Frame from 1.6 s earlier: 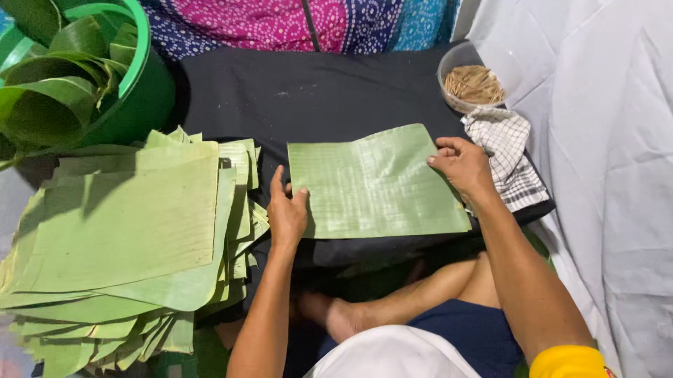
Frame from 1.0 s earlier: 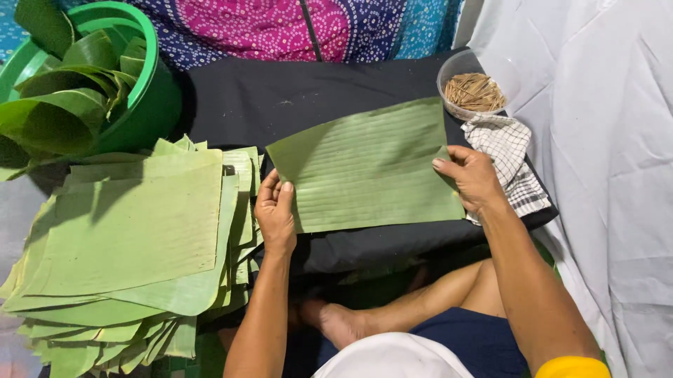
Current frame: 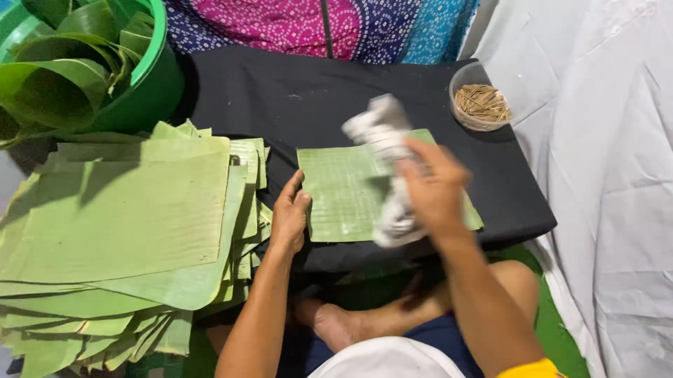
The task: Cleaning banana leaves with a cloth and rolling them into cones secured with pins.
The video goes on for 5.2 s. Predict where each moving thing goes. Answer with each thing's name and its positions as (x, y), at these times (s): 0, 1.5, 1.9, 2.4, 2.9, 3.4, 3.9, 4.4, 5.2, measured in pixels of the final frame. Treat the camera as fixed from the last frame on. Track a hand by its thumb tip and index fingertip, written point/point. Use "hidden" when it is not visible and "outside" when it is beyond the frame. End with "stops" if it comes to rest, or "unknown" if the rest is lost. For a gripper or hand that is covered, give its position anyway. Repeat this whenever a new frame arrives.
green banana leaf sheet: (366, 193) (373, 185) (381, 186) (372, 180) (356, 127) (361, 158) (369, 182) (389, 181) (389, 181)
white checkered cloth: (391, 168) (380, 165) (370, 167) (439, 181) (492, 174) (478, 177) (401, 183) (374, 192) (327, 207)
left hand: (308, 196)/(304, 174) (306, 197)/(296, 172) (309, 195)/(298, 171) (305, 193)/(295, 168) (285, 163)/(290, 142) (301, 192)/(302, 177) (314, 208)/(293, 180) stops
right hand: (404, 165)/(409, 141) (366, 160)/(363, 135) (371, 160)/(368, 140) (413, 178)/(421, 150) (507, 163)/(505, 147) (494, 162)/(493, 146) (415, 167)/(413, 146) (349, 190)/(358, 160) (309, 197)/(305, 175)

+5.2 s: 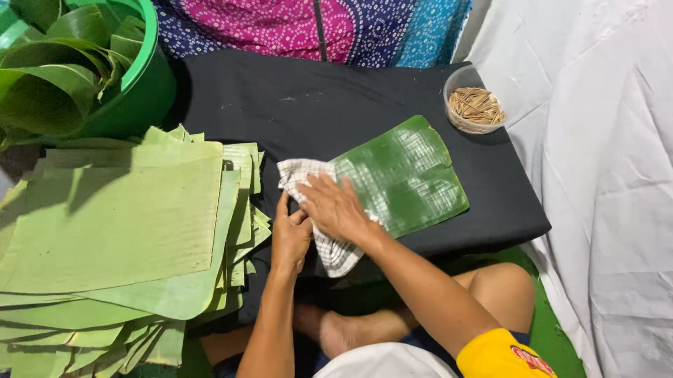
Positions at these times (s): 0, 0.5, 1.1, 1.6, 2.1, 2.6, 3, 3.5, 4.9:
green banana leaf sheet: (384, 186) (375, 194) (368, 191) (371, 189) (369, 202) (361, 196) (353, 147) (360, 162) (357, 165)
white checkered cloth: (324, 213) (429, 159) (395, 163) (456, 179) (478, 185) (478, 185) (478, 185) (478, 185) (465, 170)
clear plastic tub of wooden pins: (478, 100) (478, 100) (478, 100) (478, 100) (478, 100) (478, 100) (478, 100) (483, 99) (437, 85)
left hand: (314, 213)/(290, 189) (317, 216)/(289, 191) (312, 215)/(285, 190) (311, 214)/(293, 190) (308, 233)/(326, 233) (284, 211)/(275, 191) (287, 167)/(270, 144) (297, 179)/(287, 162) (296, 182)/(289, 165)
right hand: (305, 203)/(300, 182) (420, 143)/(420, 128) (373, 155)/(382, 129) (445, 164)/(446, 144) (457, 155)/(468, 140) (444, 177)/(444, 159) (431, 143)/(434, 124) (486, 142)/(506, 122) (465, 143)/(482, 124)

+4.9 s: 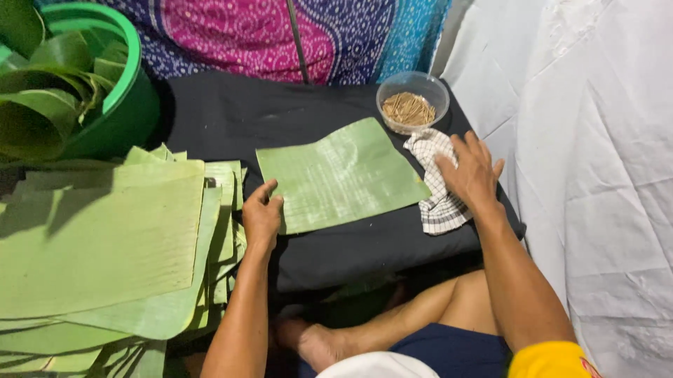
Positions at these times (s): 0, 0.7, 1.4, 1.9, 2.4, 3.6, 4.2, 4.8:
green banana leaf sheet: (340, 178) (351, 195) (349, 201) (351, 200) (351, 199) (349, 209) (344, 209) (338, 209)
white checkered cloth: (440, 181) (464, 182) stops
left hand: (279, 197)/(272, 181) (286, 207)/(282, 189) (346, 213)/(336, 188) (349, 205)/(339, 186) (340, 184)/(331, 170) (348, 186)/(330, 167) (336, 176)/(323, 164) (332, 173)/(329, 159)
right hand: (441, 154)/(456, 136) (433, 176)/(441, 160) (392, 173)/(393, 153) (386, 182)/(383, 170) (391, 182)/(384, 169) (383, 193)/(371, 168) (387, 198)/(368, 182) (380, 218)/(365, 205)

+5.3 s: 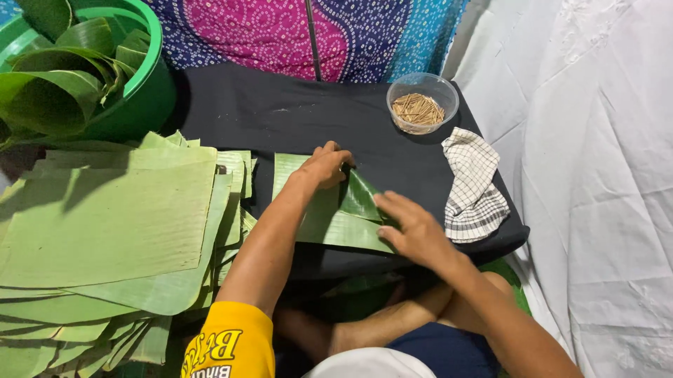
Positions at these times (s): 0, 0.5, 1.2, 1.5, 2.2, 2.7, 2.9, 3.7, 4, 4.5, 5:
green banana leaf sheet: (347, 207) (355, 208) (347, 222) (348, 227) (353, 212) (349, 227) (350, 229) (348, 226) (355, 171) (379, 150) (382, 155)
left hand: (340, 180)/(353, 165) (335, 171)/(336, 165) (321, 192)/(332, 185) (326, 202)/(330, 195) (318, 200)/(320, 188) (308, 204)/(322, 196) (309, 207)/(320, 196) (321, 229)/(318, 207) (333, 199)/(330, 186) (367, 189)/(341, 162) (377, 209)/(376, 187)
right hand: (384, 230)/(377, 203) (415, 203)/(403, 180) (394, 241)/(378, 227) (399, 247)/(380, 232) (415, 207)/(414, 182) (411, 252)/(399, 244) (414, 251)/(402, 242) (411, 258)/(403, 248) (434, 223)/(458, 201) (384, 208)/(381, 185) (382, 203)/(391, 172)

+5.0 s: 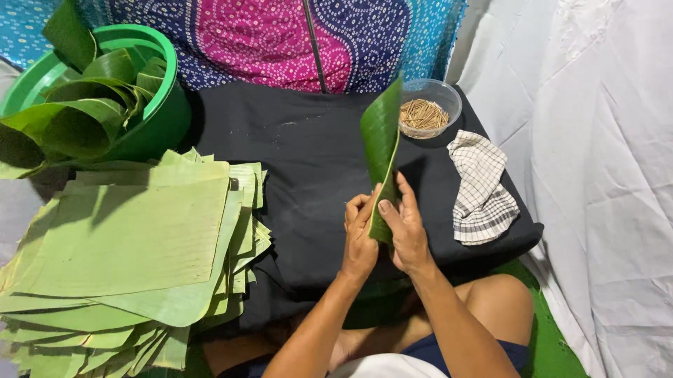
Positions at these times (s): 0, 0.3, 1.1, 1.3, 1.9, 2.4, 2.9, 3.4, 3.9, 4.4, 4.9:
green banana leaf sheet: (382, 158) (353, 171) (346, 208) (345, 207) stops
left hand: (379, 211)/(377, 189) (343, 180)/(305, 148) (344, 191)/(317, 164) (337, 201)/(313, 173) (342, 210)/(337, 204) (340, 217)/(339, 204) (348, 216)/(345, 205) (336, 198)/(324, 186) (348, 219)/(346, 206) (344, 207)/(341, 198) (345, 213)/(345, 208)
right hand: (383, 204)/(392, 174) (387, 212)/(377, 188) (368, 250)/(375, 203) (386, 247)/(380, 203) (375, 235)/(370, 201) (362, 214)/(361, 191) (365, 211)/(363, 191) (364, 214)/(362, 193) (366, 213)/(363, 192) (367, 220)/(363, 195) (361, 222)/(361, 198)

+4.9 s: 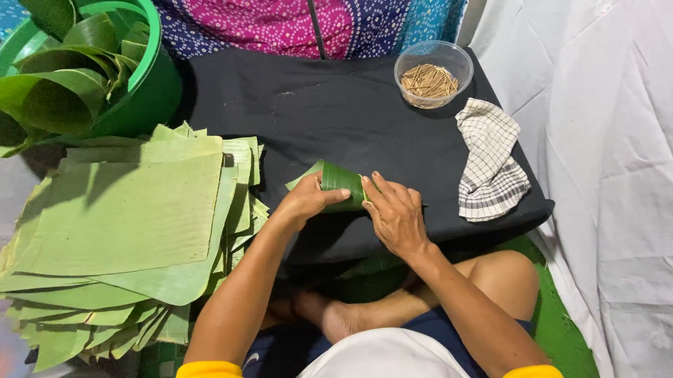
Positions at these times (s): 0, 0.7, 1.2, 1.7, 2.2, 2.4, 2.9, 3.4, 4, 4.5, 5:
green banana leaf sheet: (343, 187) (344, 181) (329, 167) (318, 168) (320, 169) (322, 168) (323, 159) (323, 155) (320, 158) (317, 158) (354, 162)
left hand: (348, 194)/(348, 188) (337, 172)/(328, 158) (349, 176)/(351, 169) (337, 167)/(336, 166) (341, 166)/(336, 166) (344, 166)/(336, 166) (328, 157)/(339, 154) (333, 157)/(345, 155) (325, 164)/(343, 158) (349, 165)/(344, 169) (368, 180)/(369, 172)
right hand: (365, 204)/(365, 178) (368, 205)/(364, 171) (364, 202)/(367, 167) (356, 206)/(355, 180) (351, 211)/(348, 191) (353, 209)/(348, 191) (376, 195)/(367, 185) (360, 211)/(359, 187) (376, 205)/(359, 199) (363, 219)/(362, 202) (366, 210)/(361, 194)

